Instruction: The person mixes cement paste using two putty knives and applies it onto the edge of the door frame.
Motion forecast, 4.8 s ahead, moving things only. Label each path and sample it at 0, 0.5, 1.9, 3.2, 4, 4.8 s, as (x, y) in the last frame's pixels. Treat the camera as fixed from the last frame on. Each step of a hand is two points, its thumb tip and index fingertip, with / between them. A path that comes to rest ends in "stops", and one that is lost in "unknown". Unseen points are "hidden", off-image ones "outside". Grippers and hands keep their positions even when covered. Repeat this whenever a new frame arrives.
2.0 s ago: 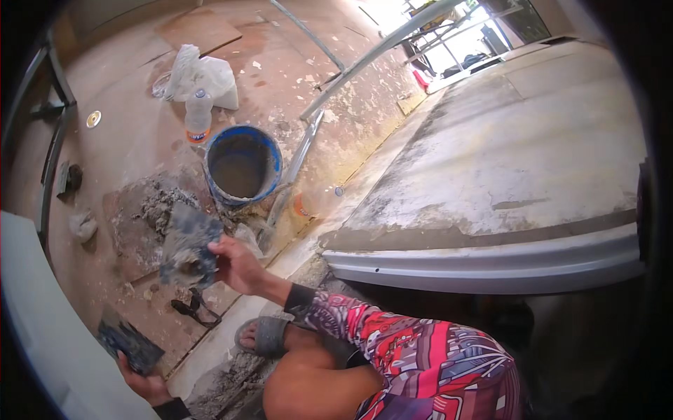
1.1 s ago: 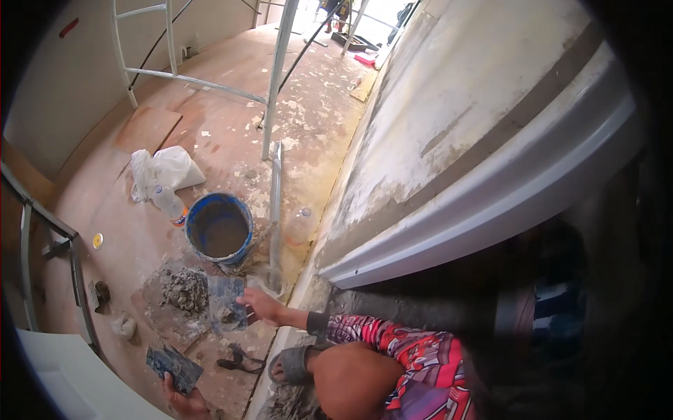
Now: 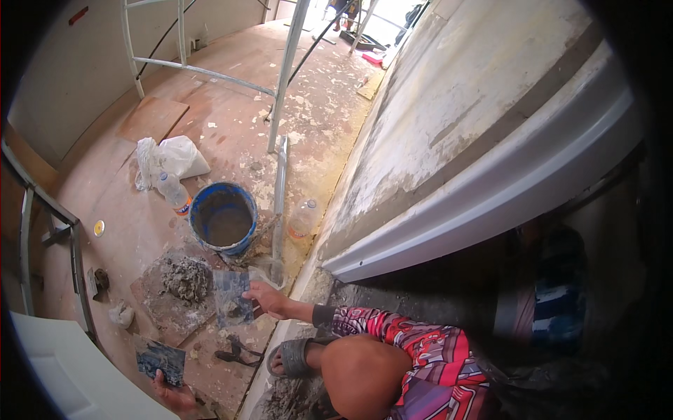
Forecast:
rectangular steel putty knife: (160, 360) (156, 363) (157, 359) (164, 356) (177, 337) (193, 360)
cement-smeared steel putty knife: (232, 298) (234, 297) (234, 296) (233, 293) (189, 312) (205, 318)
left hand: (157, 373)/(153, 363) (151, 373)/(150, 366) (157, 371)/(153, 361) (170, 366)/(168, 361) (192, 357)/(187, 352) (175, 365)/(179, 357)
right hand: (243, 292)/(242, 295) (244, 292)/(241, 295) (244, 293)/(242, 296) (253, 306)/(245, 299) (205, 304)/(201, 307) (213, 308)/(208, 310)

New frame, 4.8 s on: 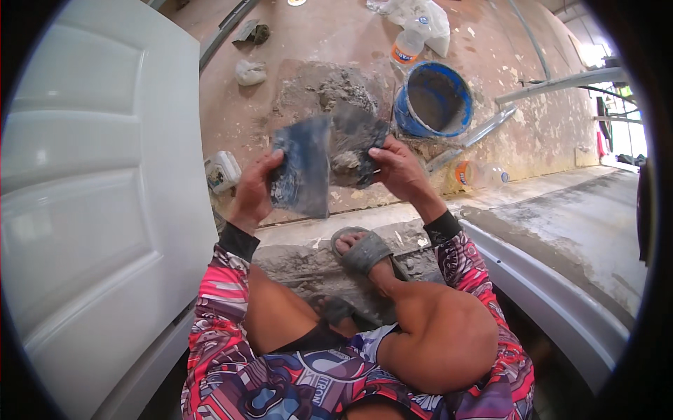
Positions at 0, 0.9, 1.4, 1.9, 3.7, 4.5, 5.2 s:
rectangular steel putty knife: (302, 166) (305, 156) (312, 161) (284, 144) (302, 145) (297, 158) (224, 237)
cement-smeared steel putty knife: (355, 146) (378, 117) (349, 131) (320, 153) (402, 114) (341, 142) (292, 157)
left hand: (278, 153)/(291, 150) (291, 159)/(295, 161) (296, 161)/(302, 160) (270, 147)/(277, 144) (283, 161)/(287, 150) (276, 168)/(285, 159) (204, 251)/(211, 228)
right hand: (374, 148)/(365, 144) (395, 133)/(387, 127) (362, 154)/(355, 136) (358, 189)/(346, 168) (401, 134)/(394, 130) (346, 157)/(349, 158) (315, 150)/(321, 154)

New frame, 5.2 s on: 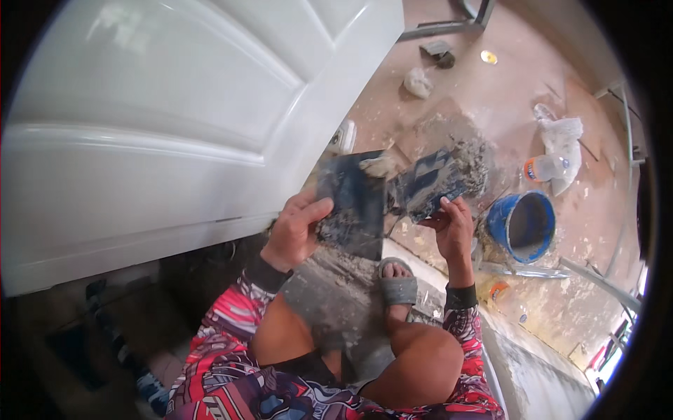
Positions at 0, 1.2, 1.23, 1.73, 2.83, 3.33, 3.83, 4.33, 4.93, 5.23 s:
rectangular steel putty knife: (351, 204) (95, 279) (90, 276) (82, 269) (83, 277) (85, 288) (128, 289) (141, 276) (108, 281) (90, 301)
cement-smeared steel putty knife: (426, 186) (255, 259) (257, 258) (261, 263) (246, 254) (248, 250) (250, 246) (254, 244) (243, 244) (240, 245)
left hand: (328, 201)/(344, 187) (120, 290)/(113, 291) (115, 285)/(106, 289) (109, 270)/(81, 279) (94, 282)/(89, 281) (99, 298)/(98, 295) (128, 298)/(133, 287) (140, 280)/(140, 275) (103, 283)/(107, 282) (85, 300)/(88, 305)
right hand: (445, 196)/(446, 202) (275, 275)/(268, 262) (277, 274)/(270, 262) (282, 279)/(272, 265) (268, 264)/(263, 263) (270, 262)/(264, 256) (273, 255)/(270, 256) (275, 255)/(268, 244) (268, 256)/(260, 245) (263, 254)/(254, 246)

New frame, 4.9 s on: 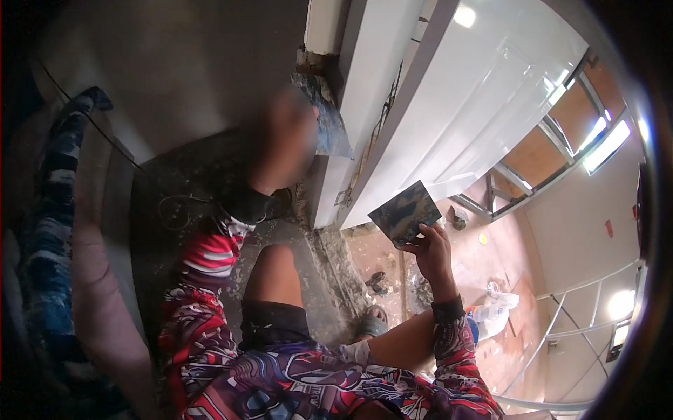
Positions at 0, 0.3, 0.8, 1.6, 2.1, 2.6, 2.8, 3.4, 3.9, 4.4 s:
rectangular steel putty knife: (324, 118) (322, 98) (294, 133) (363, 194) (379, 213) (380, 195) (374, 195) (389, 216) (416, 208) (400, 222)
cement-smeared steel putty knife: (405, 213) (402, 212) (383, 216) (368, 215) (409, 200) (423, 211) (436, 209) (426, 221) (430, 233) (469, 239)
left hand: (312, 109)/(313, 114) (309, 88)/(307, 94) (281, 147)/(286, 140) (339, 195)/(351, 185) (335, 207)/(373, 202) (344, 202)/(371, 186) (350, 200)/(365, 189) (388, 195)/(399, 200) (413, 201)/(421, 211) (393, 209)/(393, 219)
right hand: (423, 227)/(417, 221) (420, 225)/(414, 219) (404, 228)/(397, 222) (393, 224)/(381, 216) (412, 220)/(403, 206) (436, 228)/(431, 214) (452, 227)/(448, 214) (442, 232)/(435, 221) (443, 248)/(436, 236) (481, 253)/(476, 242)

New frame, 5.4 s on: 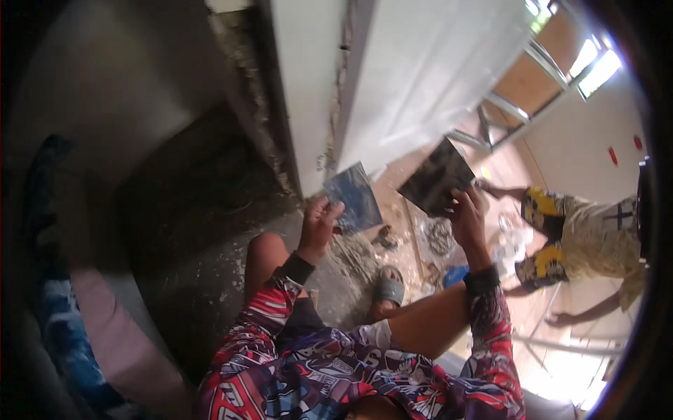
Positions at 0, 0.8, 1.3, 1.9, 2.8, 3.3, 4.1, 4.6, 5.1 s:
rectangular steel putty knife: (352, 199) (251, 70) (267, 53) (271, 106) (281, 150) (286, 183) (335, 166) (385, 199) (433, 189)
cement-smeared steel putty knife: (436, 178) (438, 176) (441, 179) (437, 177) (433, 173) (429, 174) (376, 187) (438, 186) (467, 216)
left hand: (340, 203)/(343, 200) (225, 111)/(228, 60) (250, 77)/(247, 36) (253, 134)/(260, 95) (262, 168)/(273, 140) (271, 198)/(281, 175) (312, 188)/(317, 171) (369, 197)/(386, 185) (432, 193)/(428, 194)
right hand: (455, 191)/(450, 180) (458, 188)/(453, 181) (461, 188)/(456, 182) (458, 186)/(452, 177) (455, 182)/(448, 173) (452, 181)/(445, 175) (401, 188)/(390, 188) (458, 191)/(444, 179) (473, 227)/(471, 224)

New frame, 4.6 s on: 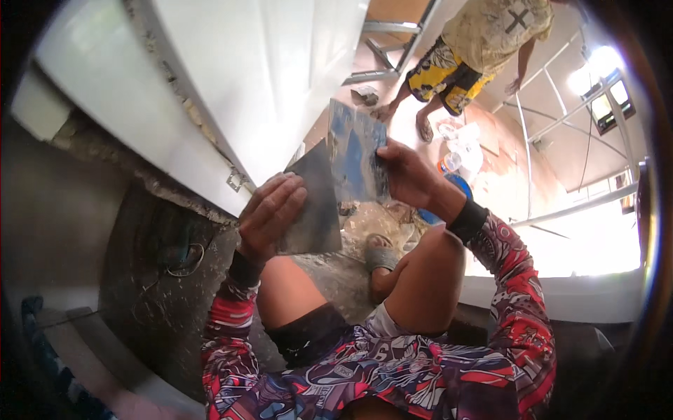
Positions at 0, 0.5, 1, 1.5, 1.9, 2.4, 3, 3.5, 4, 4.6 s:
rectangular steel putty knife: (310, 202) (360, 146) (352, 182) (381, 160) (373, 162) (373, 171) (388, 163) (414, 150) (414, 153) (399, 139)
cement-smeared steel putty knife: (357, 152) (405, 152) (395, 212) (407, 219) (404, 213) (408, 210) (406, 188) (418, 164) (427, 164) (429, 166)
left hand: (295, 207)/(303, 188) (360, 151)/(357, 153) (353, 182)/(350, 178) (377, 159)/(377, 156) (376, 160)/(378, 157) (375, 169)/(376, 167) (388, 161)/(390, 160) (402, 147)/(415, 146) (400, 150)/(414, 146) (390, 140)/(399, 136)
right hand: (380, 147)/(361, 142) (416, 159)/(414, 158) (402, 217)/(398, 215) (414, 224)/(411, 223) (410, 218)/(407, 218) (414, 216)/(412, 213) (412, 195)/(410, 192) (424, 171)/(425, 171) (431, 172)/(431, 166) (437, 175)/(437, 174)

